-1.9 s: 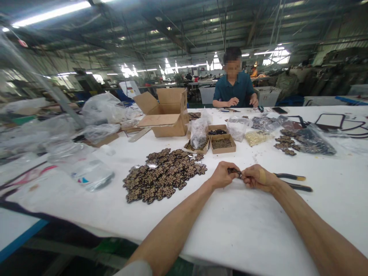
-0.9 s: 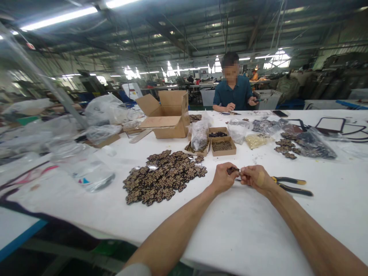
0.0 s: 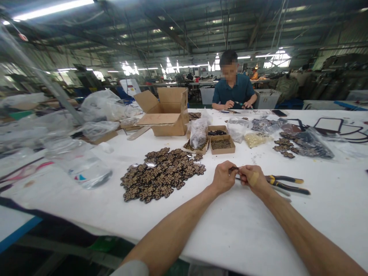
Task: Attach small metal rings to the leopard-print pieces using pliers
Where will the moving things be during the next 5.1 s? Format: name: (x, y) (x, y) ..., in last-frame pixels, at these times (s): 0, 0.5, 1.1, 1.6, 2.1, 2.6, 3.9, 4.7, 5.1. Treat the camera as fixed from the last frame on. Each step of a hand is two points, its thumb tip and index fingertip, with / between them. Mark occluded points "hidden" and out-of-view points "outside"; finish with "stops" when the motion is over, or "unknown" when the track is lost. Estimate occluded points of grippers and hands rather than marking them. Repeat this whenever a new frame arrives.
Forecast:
leopard-print piece: (233, 169) (231, 168) (226, 166) stops
left hand: (237, 171)/(238, 171) (234, 170)/(235, 169) (229, 168)/(230, 166) (229, 168)/(230, 167) (230, 171)/(231, 170) (230, 169)/(231, 168) (233, 172)/(234, 170) stops
right hand: (238, 168)/(241, 173) (238, 168)/(239, 173) (239, 174)/(238, 173) (237, 173)/(235, 173) (236, 175)/(238, 176) (237, 174)/(237, 174) (238, 169)/(241, 173) stops

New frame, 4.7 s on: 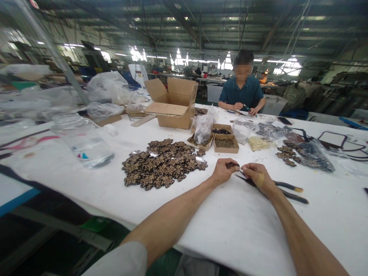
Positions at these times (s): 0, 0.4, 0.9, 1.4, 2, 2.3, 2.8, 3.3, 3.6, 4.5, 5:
leopard-print piece: (232, 165) (233, 166) (234, 168) (234, 168) (231, 166) (228, 163) (229, 162) (225, 157) stops
yellow and black pliers: (282, 189) (282, 189) (282, 189) (282, 189) (282, 189) (278, 186) (281, 173) (268, 166) (262, 165) (250, 168) (249, 169)
left hand: (240, 168)/(239, 166) (241, 170)/(240, 167) (239, 170)/(239, 169) (238, 169)/(239, 169) (235, 167)/(235, 168) (233, 165)/(233, 165) (235, 164)/(234, 164) (229, 159)/(229, 159) (229, 159)/(230, 158) (233, 161)/(233, 160) (232, 162)/(233, 162)
right hand: (243, 169)/(243, 172) (243, 169)/(243, 174) (241, 169)/(243, 175) (241, 169)/(242, 173) (255, 173)/(256, 174) (282, 191)/(274, 182) (278, 175)/(276, 168) (258, 163)/(253, 159) (253, 163)/(252, 164) (252, 173)/(246, 159) (252, 173)/(245, 159)

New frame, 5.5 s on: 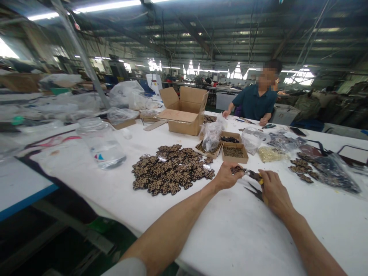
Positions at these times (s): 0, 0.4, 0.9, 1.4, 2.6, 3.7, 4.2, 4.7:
leopard-print piece: (237, 169) (237, 170) (237, 170) (237, 170) (238, 172) (242, 170) (240, 172) (219, 176)
yellow and black pliers: (263, 182) (262, 181) (262, 182) (262, 182) (262, 185) (289, 180) (306, 184) (316, 189)
left hand: (245, 174)/(244, 174) (245, 173)/(244, 173) (244, 173)/(242, 174) (244, 174)/(244, 174) (244, 175)/(244, 175) (249, 173)/(249, 172) (247, 172)/(244, 169) (225, 166)/(226, 166)
right hand: (268, 187)/(259, 171) (267, 186)/(259, 172) (267, 185)/(259, 173) (266, 183)/(261, 177) (265, 183)/(261, 180) (287, 183)/(285, 172) (299, 184)/(297, 176) (309, 189)/(309, 186)

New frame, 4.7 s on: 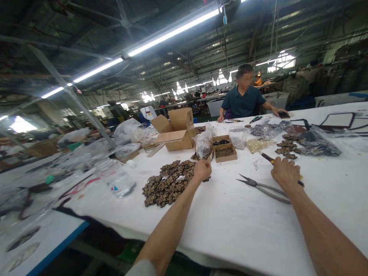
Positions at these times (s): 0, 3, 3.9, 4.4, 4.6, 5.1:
yellow and black pliers: (278, 165) (255, 176) stops
left hand: (209, 168)/(211, 167) (220, 159)/(221, 162) (231, 161)/(231, 164) (234, 165)/(234, 167) stops

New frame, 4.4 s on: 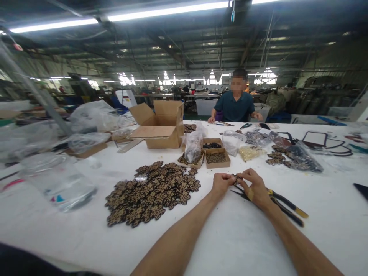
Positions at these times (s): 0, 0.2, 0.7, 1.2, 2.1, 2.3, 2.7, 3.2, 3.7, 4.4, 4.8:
leopard-print piece: (237, 179) (235, 181) (235, 182) (236, 179) (233, 179) (234, 179) (236, 180) (237, 182) (234, 185) stops
left hand: (237, 178)/(235, 180) (237, 180)/(236, 181) (238, 181)/(237, 181) (238, 182)/(236, 178) (236, 180)/(230, 175) (236, 180)/(229, 175) (236, 181)/(231, 176) (234, 183)/(235, 177) (235, 183)/(234, 178) (237, 184)/(237, 184) (239, 183)/(237, 186)
right hand: (240, 179)/(237, 176) (239, 181)/(236, 178) (240, 181)/(236, 181) (240, 178)/(240, 180) (241, 177)/(241, 180) (240, 177)/(240, 180) (242, 177)/(241, 178) (241, 178)/(240, 179) (241, 180)/(242, 183) stops

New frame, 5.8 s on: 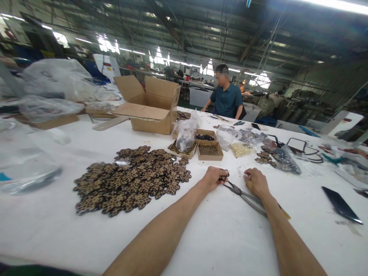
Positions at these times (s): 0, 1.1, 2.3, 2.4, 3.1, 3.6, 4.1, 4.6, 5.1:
leopard-print piece: (223, 177) (219, 183) (227, 179) (227, 179) (228, 178) (227, 173) (230, 174) (228, 173) (227, 173)
left hand: (230, 172)/(226, 174) (229, 177)/(224, 180) (233, 175)/(230, 177) (233, 175)/(230, 177) (236, 177)/(232, 179) (235, 175)/(234, 175) (237, 175)/(237, 175) (235, 175)/(234, 174) (233, 175)/(234, 174)
right hand: (246, 176)/(246, 175) (236, 180)/(235, 180) (236, 175)/(237, 173) (236, 176)/(237, 174) (235, 176)/(237, 174) (237, 175)/(237, 176) (239, 176)/(239, 180) (237, 177)/(237, 179) (236, 177)/(236, 179)

